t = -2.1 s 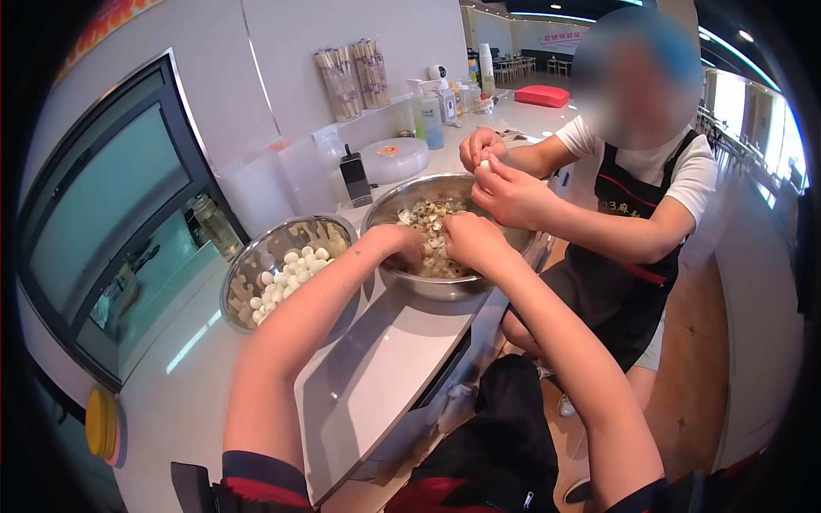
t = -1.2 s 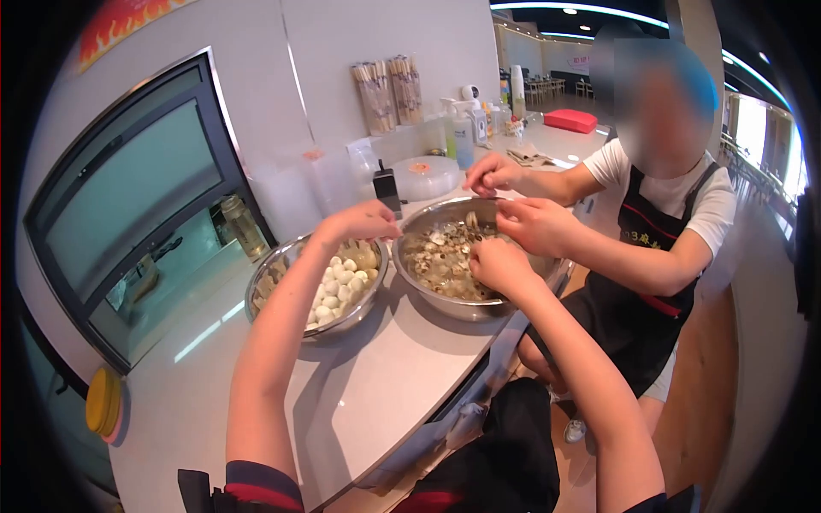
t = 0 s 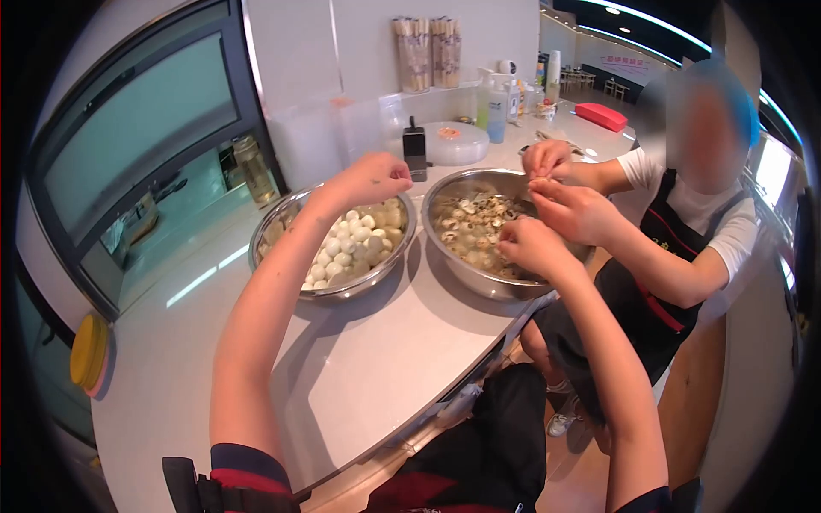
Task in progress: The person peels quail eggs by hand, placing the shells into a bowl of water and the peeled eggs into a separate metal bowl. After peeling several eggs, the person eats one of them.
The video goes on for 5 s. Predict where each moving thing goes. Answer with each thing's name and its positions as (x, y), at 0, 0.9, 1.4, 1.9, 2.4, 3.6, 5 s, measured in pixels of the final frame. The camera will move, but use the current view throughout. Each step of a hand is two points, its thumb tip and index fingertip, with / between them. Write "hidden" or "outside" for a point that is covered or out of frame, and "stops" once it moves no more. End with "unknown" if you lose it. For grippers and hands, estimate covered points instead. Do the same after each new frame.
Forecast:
peeled quail egg with exposed yolk: hidden hidden (406, 170) (349, 131) hidden hidden hidden
peeled white quail egg: hidden (432, 208) (432, 208) (432, 208) hidden (326, 140) hidden
left hand: (410, 184)/(402, 186) (413, 200)/(413, 198) (409, 170)/(415, 173) (337, 133)/(373, 124) (414, 191)/(415, 190) (313, 133)/(338, 149) (482, 238)/(480, 238)
right hand: (505, 246)/(507, 244) (478, 249)/(476, 233) (473, 248)/(469, 234) (475, 249)/(481, 240) (476, 250)/(481, 243) (482, 250)/(489, 245) (488, 252)/(485, 245)

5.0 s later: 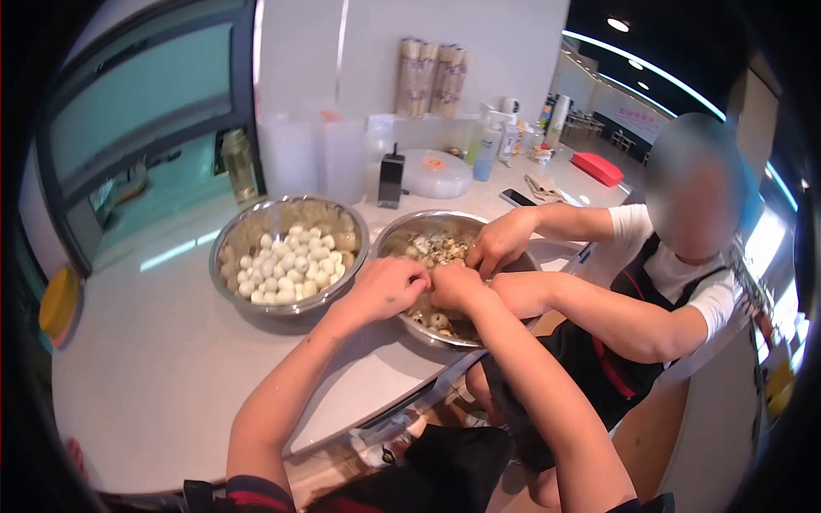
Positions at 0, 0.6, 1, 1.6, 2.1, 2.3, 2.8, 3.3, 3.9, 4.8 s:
quail egg: hidden hidden hidden (417, 256) (419, 251) (427, 250) (431, 244) (430, 252) (434, 252) (428, 239)
left hand: (423, 284)/(423, 283) (428, 285)/(423, 285) (429, 282)/(424, 280) (420, 257)/(420, 254) (419, 236)/(424, 253) (425, 243)/(427, 255) (429, 236)/(437, 239) (430, 240)/(437, 244) (435, 253)/(443, 245) (425, 241)/(435, 230)
right hand: (435, 295)/(435, 287) (424, 308)/(431, 296) (430, 302)/(431, 290) (421, 269)/(426, 256) (423, 259)/(428, 247) (427, 257)/(436, 247) (440, 250)/(445, 247) (441, 253)/(448, 248) (444, 246)/(450, 245) (461, 239)/(466, 237)

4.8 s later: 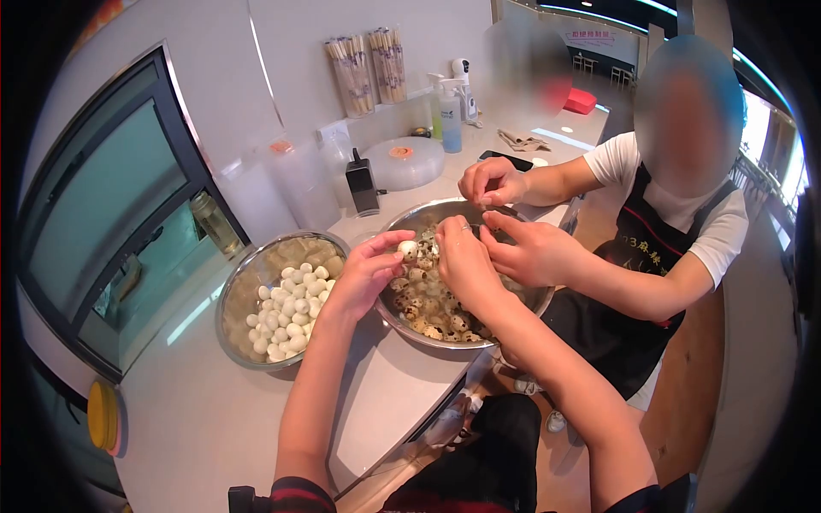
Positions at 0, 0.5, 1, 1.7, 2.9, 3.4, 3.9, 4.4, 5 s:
left hand: (405, 255)/(413, 237) (406, 246)/(412, 235) (391, 241)/(403, 228) (399, 243)/(412, 232) (413, 254)/(417, 240) (412, 251)/(421, 242) (418, 252)/(420, 242) (417, 261)/(422, 241) (401, 243)/(409, 235)
right hand: (442, 237)/(446, 233) (422, 256)/(424, 250) (424, 256)/(428, 248) (426, 246)/(436, 242) (430, 241)/(436, 240) (427, 246)/(435, 243) (425, 247)/(433, 244) (441, 229)/(448, 229) (454, 222)/(457, 226)

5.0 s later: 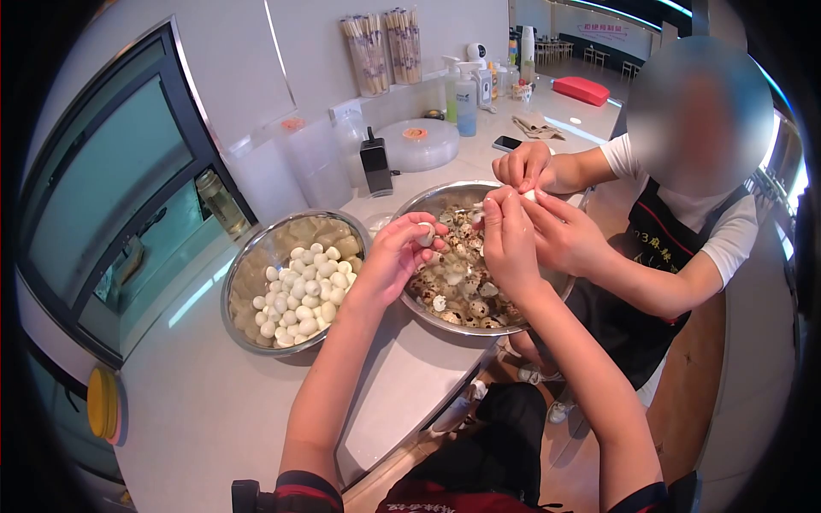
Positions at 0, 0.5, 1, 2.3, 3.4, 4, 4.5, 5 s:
quail egg: (425, 233) (441, 234) hidden hidden hidden hidden hidden (452, 274)
left hand: (425, 224)/(433, 216) (431, 223)/(438, 214) (448, 224)/(458, 225) (439, 274)/(433, 268) (440, 272)/(441, 269) (447, 287)/(452, 284) (455, 293)/(447, 292) (464, 293)/(453, 275)
right hand: (483, 204)/(485, 209) (442, 240)/(449, 222) (459, 234)/(463, 223) (486, 261)/(486, 256) (471, 268)/(474, 262) (460, 294)/(475, 289) (476, 268)/(480, 244) (471, 255)/(483, 242)

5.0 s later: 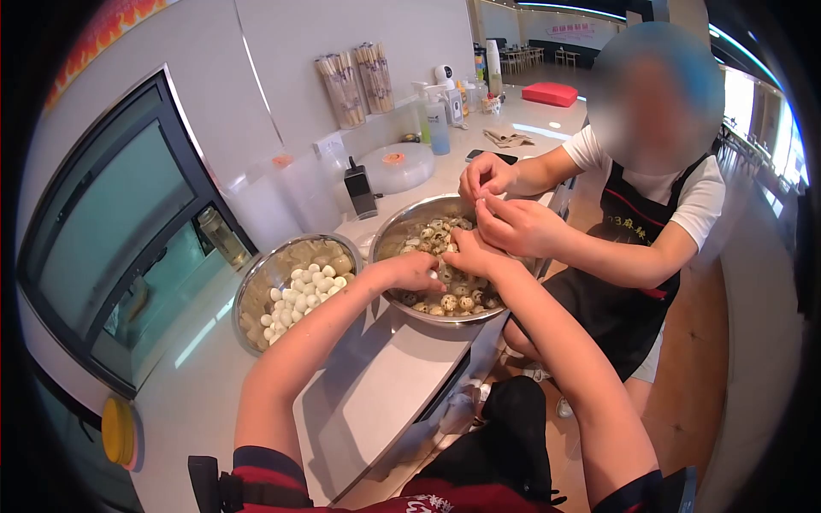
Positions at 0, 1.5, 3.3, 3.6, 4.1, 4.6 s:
left hand: (444, 289)/(434, 276) (414, 279)/(404, 266) (435, 256)/(430, 243) (423, 262)/(416, 249) (421, 259)/(413, 242) (414, 246)/(411, 235)
right hand: (447, 256)/(458, 244) (414, 277)/(411, 270) (414, 254)/(414, 249) (424, 251)/(425, 248) (429, 250)/(429, 245) (427, 248)/(427, 238)

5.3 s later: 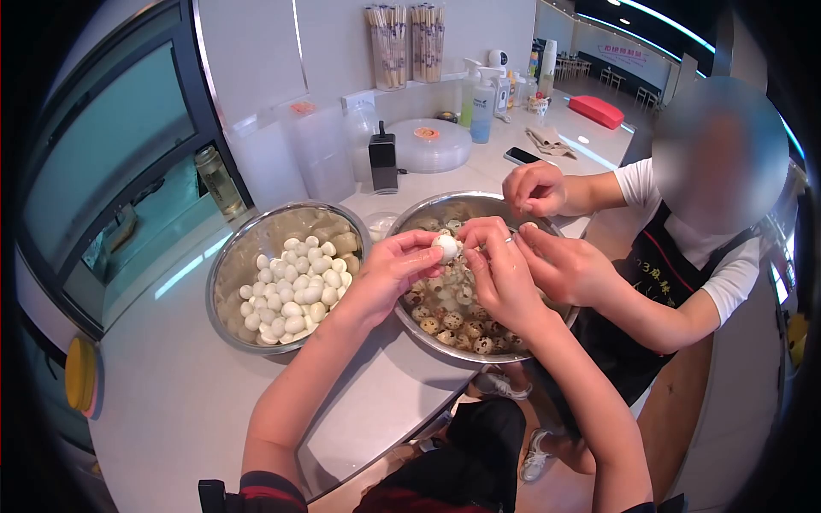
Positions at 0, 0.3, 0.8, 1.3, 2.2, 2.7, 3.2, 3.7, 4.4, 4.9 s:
quail egg: (445, 248) (453, 248) (458, 265) (444, 262) (439, 257) (451, 262) (450, 254) (456, 255) hidden hidden
left hand: (440, 249)/(445, 240) (445, 253)/(457, 237) (461, 265)/(463, 254) (441, 244)/(443, 246) (438, 243)/(447, 238) (451, 251)/(459, 244) (458, 262)/(462, 239) (459, 260)/(462, 243) (455, 273)/(456, 270) (433, 299)/(436, 299)
right hand: (468, 254)/(471, 246) (470, 248)/(472, 237) (471, 243)/(477, 238) (450, 263)/(456, 251) (456, 259)/(461, 252) (466, 250)/(470, 245) (480, 238)/(487, 236) (470, 246)/(474, 243) (483, 243)/(487, 233) (470, 291)/(470, 289)

